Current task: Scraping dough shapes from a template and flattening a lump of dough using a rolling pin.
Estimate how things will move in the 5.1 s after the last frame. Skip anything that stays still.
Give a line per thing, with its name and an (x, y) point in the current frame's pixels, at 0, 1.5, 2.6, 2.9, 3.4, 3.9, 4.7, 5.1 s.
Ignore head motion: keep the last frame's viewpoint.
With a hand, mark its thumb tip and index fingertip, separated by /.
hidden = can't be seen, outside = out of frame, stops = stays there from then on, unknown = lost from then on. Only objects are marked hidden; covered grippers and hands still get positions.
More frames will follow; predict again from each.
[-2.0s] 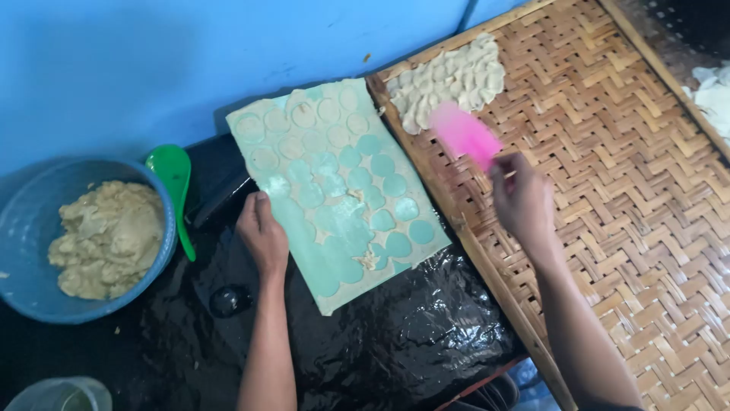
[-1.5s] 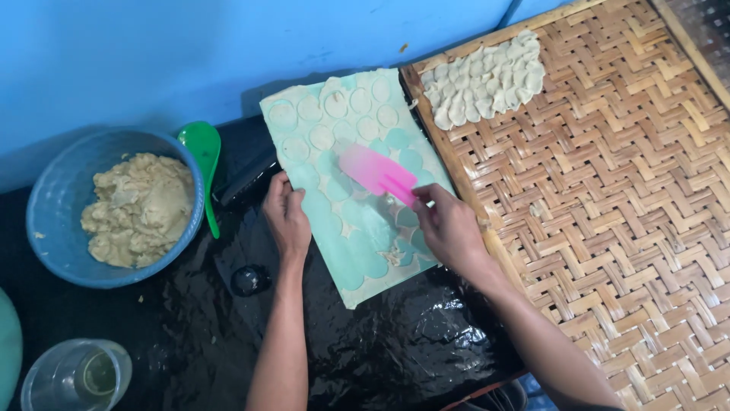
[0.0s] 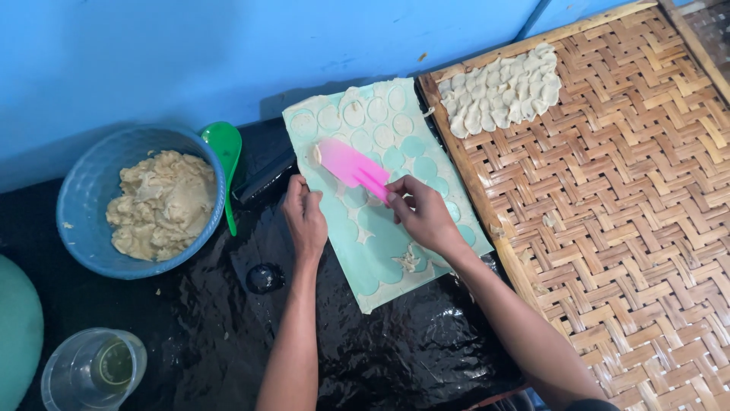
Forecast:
pink spatula: (357, 169) (521, 152) (349, 147) (350, 144) (345, 144) (352, 148) (511, 156) (523, 160)
small dough disc: (316, 153) (475, 127) hidden hidden hidden hidden hidden hidden
small dough disc: (302, 122) (302, 122) (302, 122) (302, 122) (304, 128) (311, 124) (487, 134) (484, 138)
right hand: (390, 197)/(390, 193) (537, 184)/(543, 186) (378, 181)/(382, 174) (380, 178)/(384, 172) (375, 177)/(378, 169) (386, 183)/(383, 181) (531, 191)/(530, 189) (541, 192)/(544, 191)

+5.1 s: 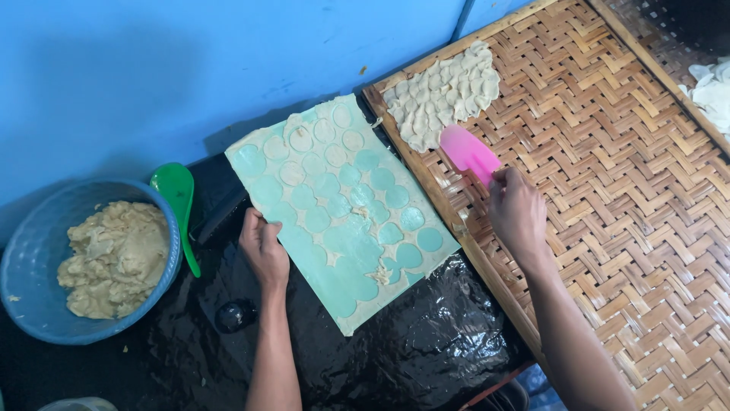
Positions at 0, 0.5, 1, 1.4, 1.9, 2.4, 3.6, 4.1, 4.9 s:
pink spatula: (472, 154) (376, 168) (339, 175) (336, 176) (332, 179) (369, 169) (492, 145) (380, 164) (374, 163)
small dough disc: (292, 174) (292, 174) (292, 174) (292, 174) (293, 171) (330, 154) (442, 135) hidden hidden
right hand: (493, 182)/(497, 181) (412, 196)/(413, 188) (372, 202)/(375, 194) (368, 201)/(370, 194) (366, 204)/(366, 200) (403, 202)/(399, 204) (509, 178)/(515, 179) (407, 190)/(411, 185) (400, 189)/(404, 183)

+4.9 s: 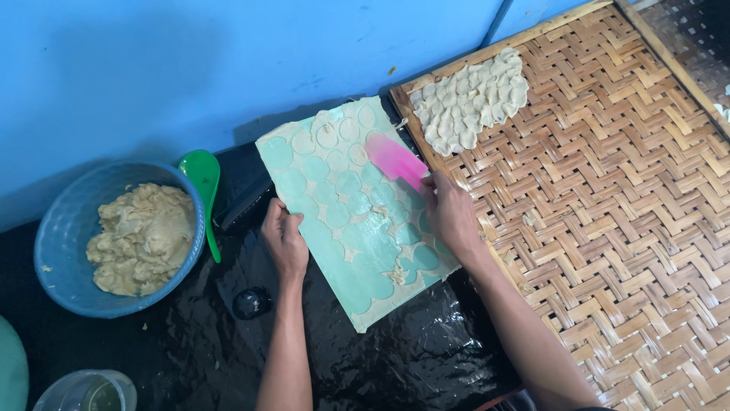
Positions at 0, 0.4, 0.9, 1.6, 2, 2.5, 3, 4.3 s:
pink spatula: (399, 162) (394, 166) (469, 154) (520, 150) (459, 157) (418, 153) (413, 156) (525, 146)
small dough disc: (358, 154) (361, 151) (438, 131) (483, 133) hidden hidden hidden hidden
small dough disc: (377, 138) (377, 138) (377, 138) (377, 138) (377, 138) (377, 138) (377, 138) (499, 121)
right hand: (424, 189)/(428, 183) (422, 192)/(424, 188) (488, 191)/(485, 188) (535, 185)/(541, 185) (486, 188)/(490, 183) (442, 182)/(445, 176) (436, 182)/(440, 177) (540, 178)/(543, 178)

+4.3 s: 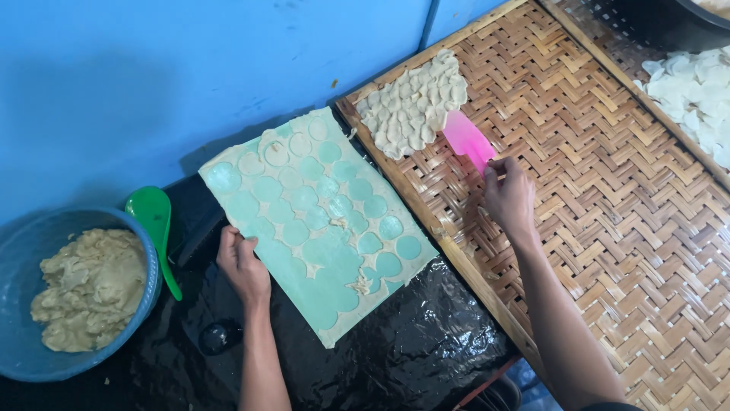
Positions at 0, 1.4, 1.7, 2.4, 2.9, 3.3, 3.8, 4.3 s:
pink spatula: (470, 140) (398, 166) (395, 170) (383, 174) (378, 172) (422, 159) (476, 138) (491, 140)
mint green template board: (319, 223) (322, 250) (324, 250) (325, 250) (324, 248) (323, 250) stops
small dough disc: (318, 129) (318, 129) (318, 129) (318, 129) (352, 151) (395, 134) (456, 116) (453, 122)
left hand: (250, 240)/(252, 237) (241, 241)/(250, 221) stops
right hand: (488, 169)/(492, 168) (422, 199)/(426, 189) (420, 200)/(423, 194) (405, 199)/(408, 194) (404, 204)/(402, 206) (444, 193)/(439, 191) (490, 168)/(491, 168) (503, 170)/(508, 170)

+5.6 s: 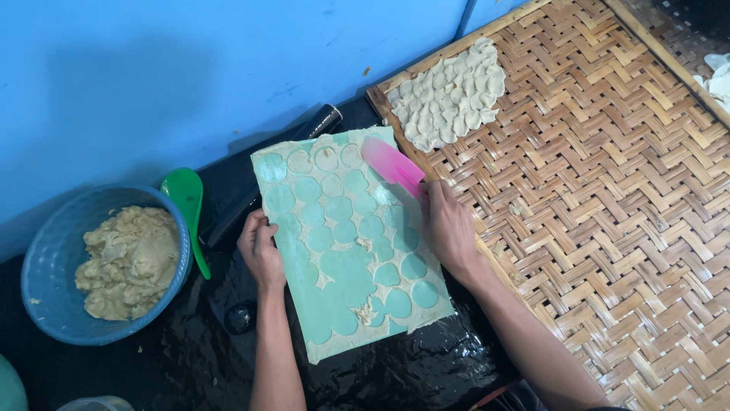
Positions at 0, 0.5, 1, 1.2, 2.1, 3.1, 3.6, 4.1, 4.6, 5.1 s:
pink spatula: (395, 166) (391, 165) (386, 169) (415, 158) (531, 128) (373, 165) (373, 165) (364, 171) (372, 166) (362, 172)
small dough disc: (351, 155) (351, 155) (347, 154) (377, 137) (496, 105) hidden hidden hidden hidden hidden
right hand: (421, 198)/(426, 192) (423, 195)/(425, 187) (420, 199)/(417, 193) (444, 192)/(438, 188) (546, 156)/(551, 152) (407, 197)/(409, 188) (408, 191)/(408, 183) (398, 199)/(397, 194) (405, 195)/(408, 187) (393, 196)/(393, 192)

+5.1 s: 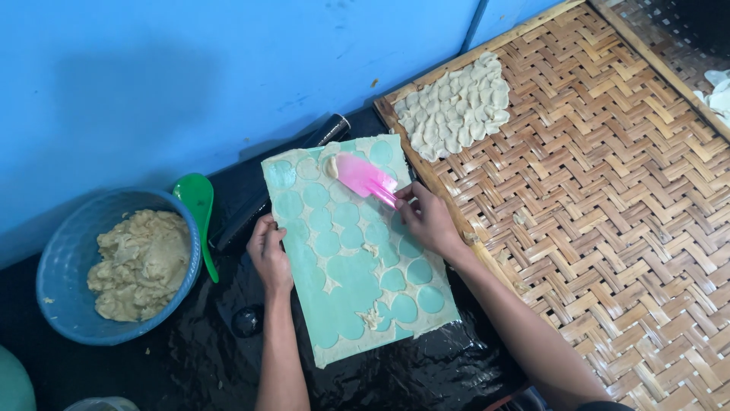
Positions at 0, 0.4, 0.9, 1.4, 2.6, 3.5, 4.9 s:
pink spatula: (367, 179) (399, 176) (542, 127) (547, 122) (356, 176) (353, 174) (539, 115)
small dough disc: (333, 167) (361, 157) (516, 102) (510, 108) hidden hidden hidden
small dough disc: (308, 169) (308, 169) (308, 169) (308, 169) (308, 169) (308, 169) (508, 104)
right hand: (398, 203)/(398, 199) (429, 204)/(426, 199) (558, 156)/(563, 155) (561, 151)/(569, 147) (386, 206)/(389, 198) (383, 201)/(387, 196) (556, 141)/(556, 143)

